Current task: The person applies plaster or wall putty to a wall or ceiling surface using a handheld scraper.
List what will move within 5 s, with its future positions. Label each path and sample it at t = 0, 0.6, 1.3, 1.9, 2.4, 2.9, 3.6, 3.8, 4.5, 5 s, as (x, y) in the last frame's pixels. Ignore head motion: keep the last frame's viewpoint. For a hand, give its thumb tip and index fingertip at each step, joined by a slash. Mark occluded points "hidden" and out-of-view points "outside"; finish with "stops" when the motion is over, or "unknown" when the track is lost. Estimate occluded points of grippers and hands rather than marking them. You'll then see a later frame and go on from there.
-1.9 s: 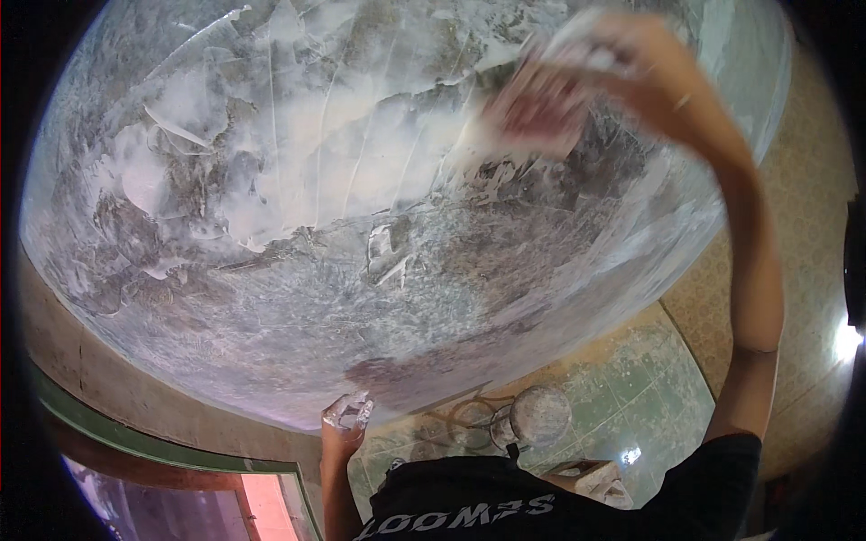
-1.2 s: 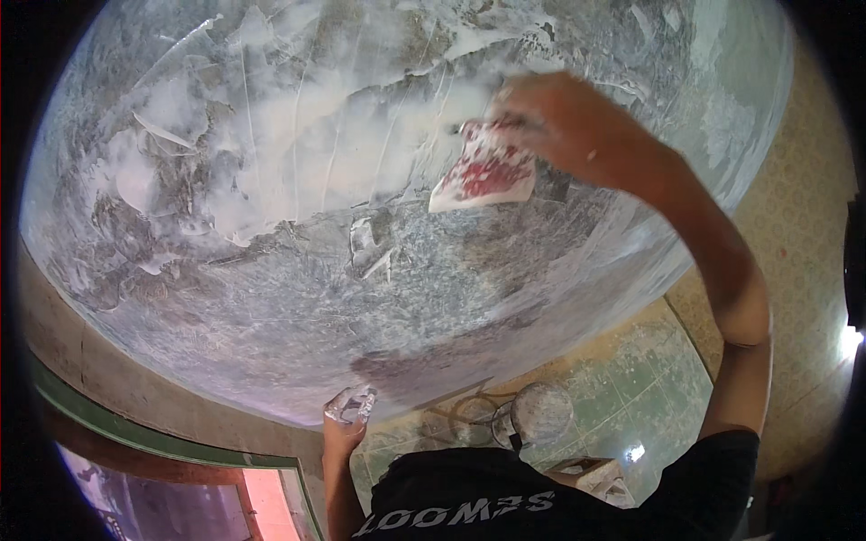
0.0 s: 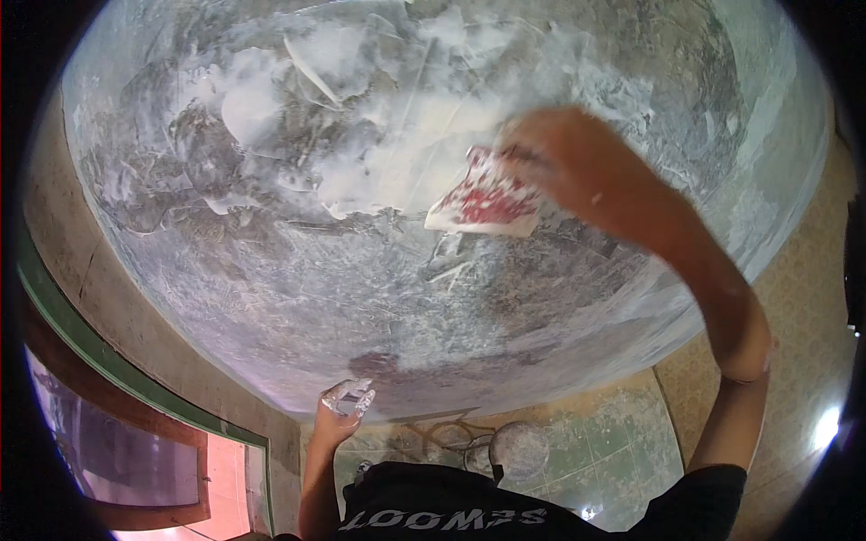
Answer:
red plastic scraper: (489, 197) (469, 156) (389, 205) (335, 171) outside (352, 7) outside (364, 84) (368, 188) (359, 145)
small plaster-covered putty knife: (349, 399) (325, 392) (298, 390) (276, 395) (271, 396) (273, 396) (272, 390) (269, 392) (279, 391) (282, 389)
left hand: (370, 398)/(367, 386) (345, 390)/(341, 378) (314, 390)/(312, 377) (292, 396)/(291, 382) (289, 395)/(288, 384) (289, 398)/(287, 386) (287, 391)/(286, 380) (288, 391)/(287, 380) (296, 391)/(295, 381) (298, 391)/(297, 381)
right hand: (516, 154)/(519, 149) (501, 90)/(502, 85) (402, 146)/(409, 143) (354, 109)/(370, 88) outside outside outside (398, 23)/outside (386, 156)/(398, 137) (372, 82)/(381, 75)

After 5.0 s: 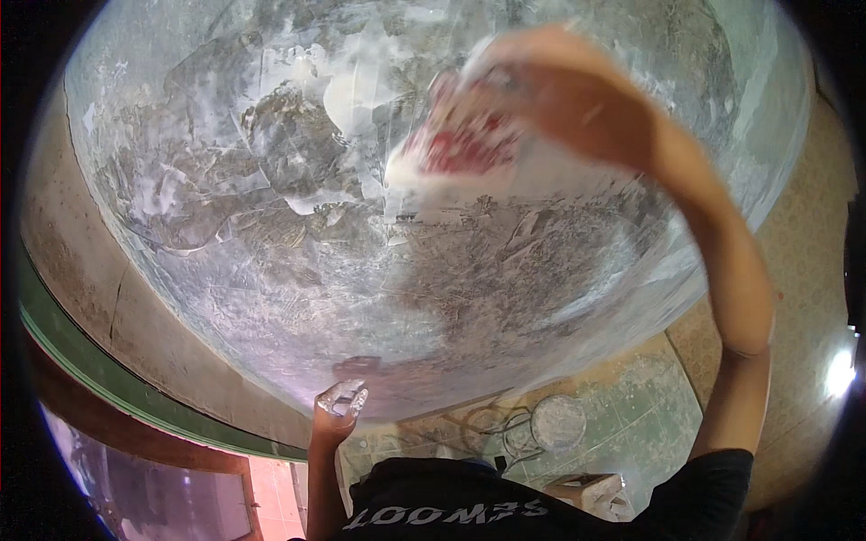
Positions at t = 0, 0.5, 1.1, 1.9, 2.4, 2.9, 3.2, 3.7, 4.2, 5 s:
red plastic scraper: (460, 142) (533, 83) (604, 34) (553, 188) (689, 135) (710, 47) (602, 184) (673, 109) (690, 51) (658, 27)
small plaster-covered putty knife: (344, 399) (341, 405) (341, 403) (359, 411) (389, 420) (468, 408) (449, 433) (455, 428) (462, 426) (419, 411)
left hand: (361, 398)/(357, 388) (361, 402)/(358, 392) (361, 401)/(358, 391) (375, 407)/(371, 397) (400, 416)/(398, 402) (482, 415)/(482, 394) (463, 429)/(458, 418) (471, 427)/(466, 414) (474, 425)/(471, 411) (433, 411)/(430, 395)
right hand: (476, 86)/(474, 79) (577, 23)/(564, 21) (627, 15)/(617, 9) (574, 156)/(568, 145) (728, 131)/(723, 117) (732, 49)/(725, 35) (621, 152)/(611, 143) (705, 101)/(696, 88) (718, 51)/(709, 37) (692, 21)/(677, 12)

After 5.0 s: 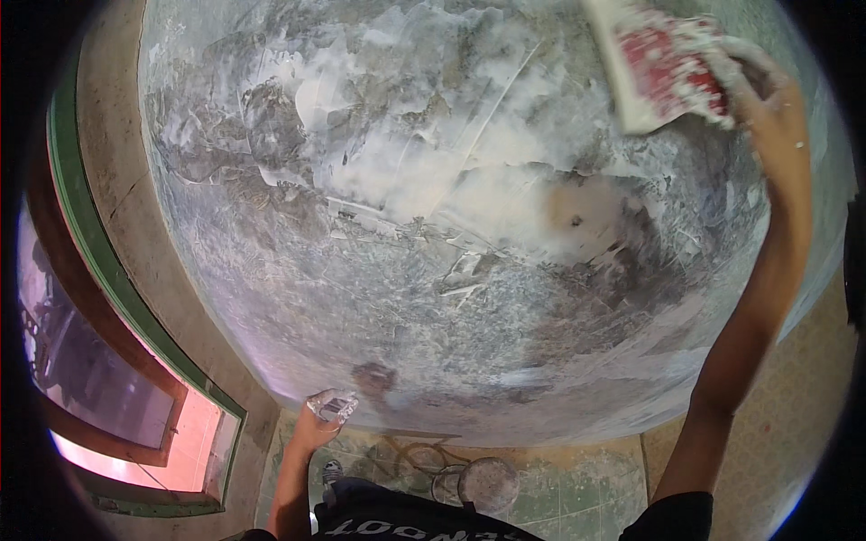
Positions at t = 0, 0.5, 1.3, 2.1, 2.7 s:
red plastic scraper: (660, 68) (609, 41) (376, 126) (341, 137) (310, 129)
small plaster-covered putty knife: (334, 406) (302, 381) (260, 361) (251, 365) (249, 364)
left hand: (347, 412)/(351, 396) (321, 385)/(323, 370) (279, 363)/(279, 353) (266, 367)/(266, 357) (264, 367)/(266, 355)
right hand: (698, 57)/(690, 52) (652, 29)/(651, 29) (422, 73)/(429, 65) (377, 91)/(373, 71) (340, 75)/(352, 42)

